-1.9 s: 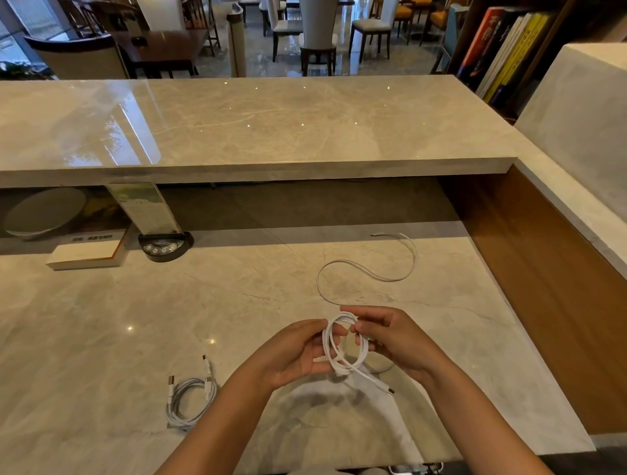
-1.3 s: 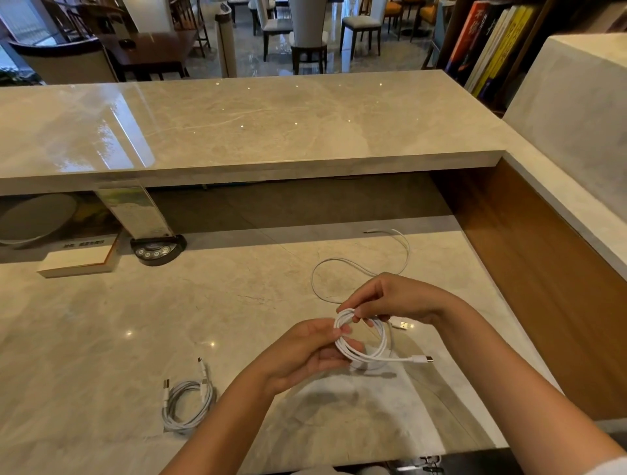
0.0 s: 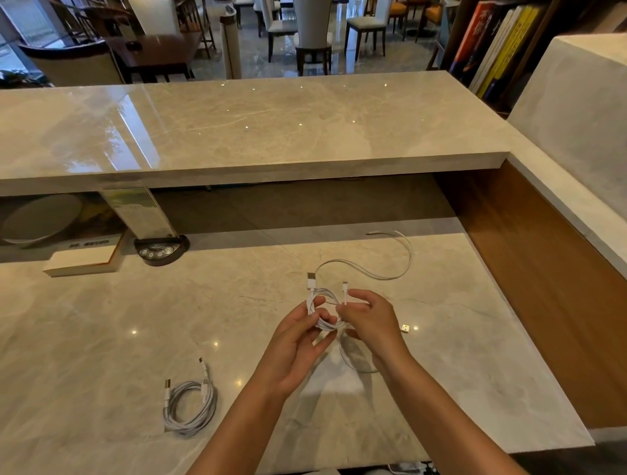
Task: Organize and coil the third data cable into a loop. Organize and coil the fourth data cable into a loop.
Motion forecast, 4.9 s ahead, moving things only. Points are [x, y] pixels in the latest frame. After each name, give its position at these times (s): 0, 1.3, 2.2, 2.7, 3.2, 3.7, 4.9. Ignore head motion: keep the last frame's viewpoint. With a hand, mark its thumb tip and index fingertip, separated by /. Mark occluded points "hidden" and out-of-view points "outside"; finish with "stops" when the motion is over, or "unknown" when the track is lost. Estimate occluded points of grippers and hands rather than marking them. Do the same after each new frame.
white USB cable: [326, 309] [337, 320] [339, 331] [315, 336] [226, 380] [189, 400] [203, 399]
left hand: [321, 313]/[330, 298] [319, 311]/[327, 312] [321, 318]/[338, 321] [290, 317]/[296, 318] [227, 404]/[230, 389] [180, 427]/[186, 408] [326, 374]/[332, 353]
right hand: [336, 304]/[345, 292] [355, 340]/[342, 342] [348, 308]/[348, 324] [325, 329]/[323, 331] [238, 368]/[236, 372] [204, 394]/[206, 390] [367, 378]/[364, 358]

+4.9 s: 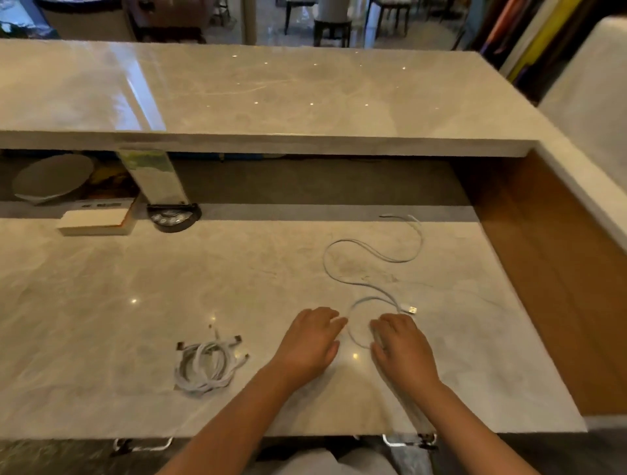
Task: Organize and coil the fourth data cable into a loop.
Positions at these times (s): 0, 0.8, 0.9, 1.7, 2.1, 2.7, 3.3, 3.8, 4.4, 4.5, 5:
white USB cable: [365, 269] [378, 276] [378, 275] [352, 265] [371, 264] [360, 289] [361, 296] [367, 302] [357, 302] [359, 301] [374, 306]
left hand: [337, 346]/[343, 327] [351, 299]/[357, 305] [354, 291]/[362, 292] [325, 265]/[348, 274] [323, 309]/[335, 318] [357, 305]/[367, 314] [349, 291]/[357, 306] [349, 291]/[360, 289] [337, 286]/[349, 286] [338, 287]/[349, 286] [346, 301]/[362, 305]
right hand: [376, 353]/[374, 335] [381, 330]/[379, 336] [375, 328]/[373, 331] [375, 245]/[365, 243] [444, 221]/[441, 228] [361, 294]/[356, 307] [374, 290]/[356, 264] [371, 290]/[363, 300] [373, 306]/[366, 286] [376, 302]/[370, 280] [378, 289]/[378, 280]

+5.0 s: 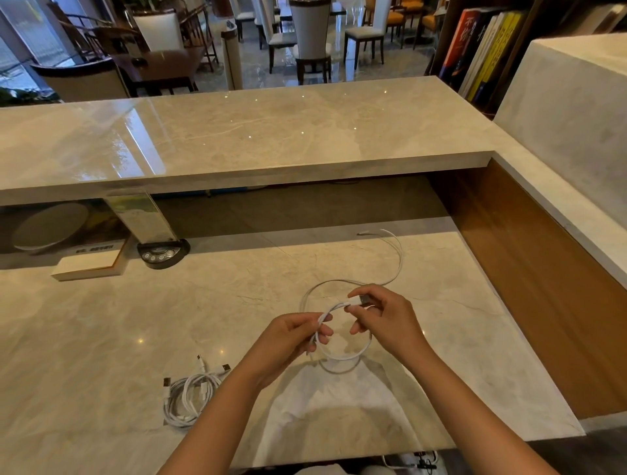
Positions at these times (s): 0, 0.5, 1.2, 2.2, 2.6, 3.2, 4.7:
white USB cable: [342, 324] [314, 293] [277, 303] [288, 301] [279, 294] [310, 327] [308, 306]
left hand: [318, 322]/[334, 324] [289, 281]/[304, 281] [247, 269]/[260, 266] [279, 295]/[295, 289] [261, 288]/[266, 283] [300, 309]/[304, 315] [286, 301]/[295, 297]
right hand: [347, 307]/[347, 297] [323, 324]/[303, 339] [331, 335]/[329, 348] [286, 309]/[280, 301] [298, 328]/[285, 326] [345, 291]/[359, 294] [369, 304]/[368, 299]

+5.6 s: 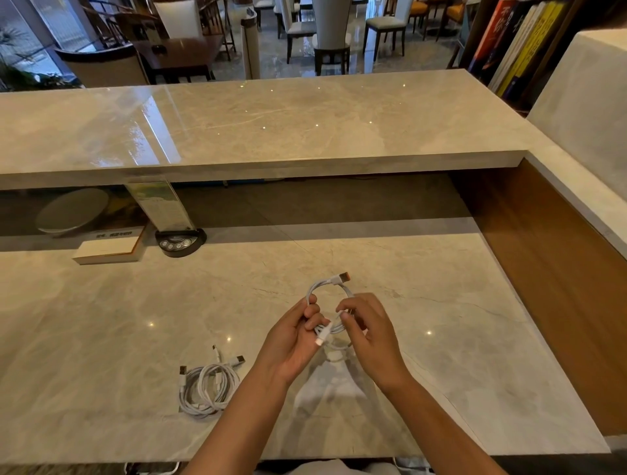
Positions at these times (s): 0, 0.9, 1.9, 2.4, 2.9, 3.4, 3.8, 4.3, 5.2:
white USB cable: [331, 307] [348, 330] [352, 322] [341, 319] [327, 338] [225, 377] [215, 386] [223, 377] [192, 386]
left hand: [311, 298]/[317, 298] [334, 307]/[341, 318] [339, 306]/[342, 282] [330, 295]/[321, 277] [312, 344]/[323, 322] [206, 385]/[206, 369] [199, 390]/[198, 384] [211, 381]/[215, 370] [185, 385]/[160, 360]
right hand: [340, 311]/[334, 310] [391, 316]/[376, 320] [353, 301]/[345, 298] [348, 308]/[349, 305] [332, 323]/[336, 320] [238, 360]/[242, 361] [226, 366]/[228, 366] [234, 364]/[243, 361] [209, 367]/[220, 362]

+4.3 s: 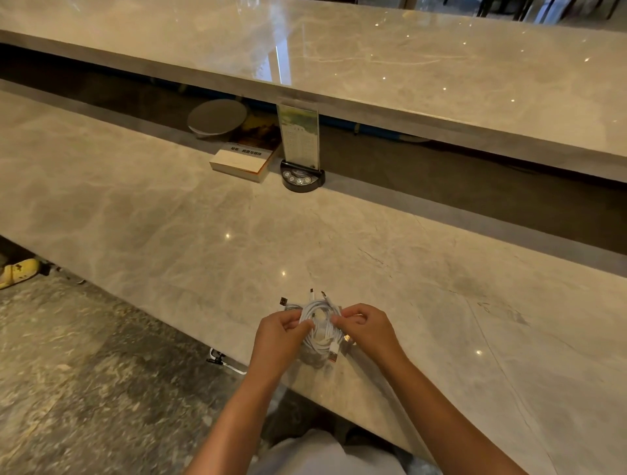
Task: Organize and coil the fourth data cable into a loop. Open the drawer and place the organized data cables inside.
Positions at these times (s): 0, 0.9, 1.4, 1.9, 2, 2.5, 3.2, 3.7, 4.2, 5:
white USB cable: [321, 324] [292, 319] [298, 319] [295, 321] [302, 321] [296, 323] hidden hidden hidden hidden
left hand: [310, 323]/[315, 314] [285, 315]/[270, 283] [289, 326]/[286, 299] [280, 318]/[277, 288] [291, 317]/[291, 298] [403, 376]/[397, 359] [390, 413]/[386, 363] stops
right hand: [331, 316]/[338, 316] [307, 307]/[317, 308] [307, 311]/[313, 311] [312, 304]/[317, 308] [319, 302]/[323, 300] [433, 389]/[445, 378] outside outside outside outside

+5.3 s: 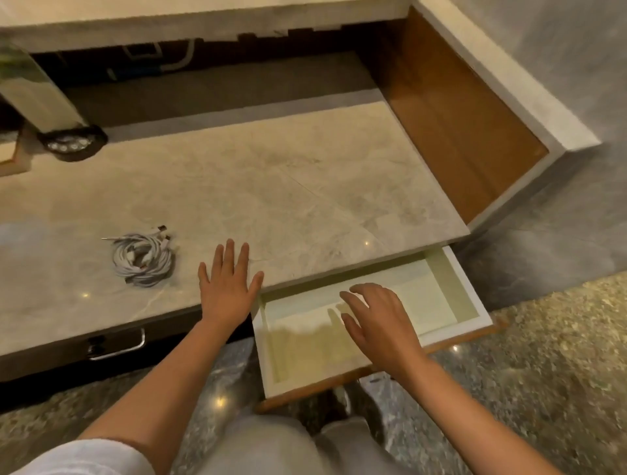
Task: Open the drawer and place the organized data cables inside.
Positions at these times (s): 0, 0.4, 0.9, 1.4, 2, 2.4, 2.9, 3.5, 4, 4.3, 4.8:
bundle of coiled white cables: [143, 258] [143, 258] [143, 258] [136, 255] [202, 222] [267, 226] [272, 221] [312, 310] [295, 313] [301, 320] [300, 321]
left hand: [259, 270]/[242, 243] [250, 275]/[235, 251] [248, 281]/[232, 257] [246, 280]/[230, 256] [242, 279]/[227, 255] [245, 278]/[230, 254] [243, 278]/[230, 256] [245, 282]/[233, 257] [245, 280]/[230, 252] stops
right hand: [345, 314]/[343, 293] [271, 224]/[262, 212] [172, 261]/[141, 255] [171, 263]/[160, 255] [225, 239]/[221, 234] [281, 247]/[283, 242] [276, 244]/[280, 239] [317, 341]/[323, 338] [296, 328]/[293, 319] [303, 337]/[299, 331] [326, 363]/[326, 345]

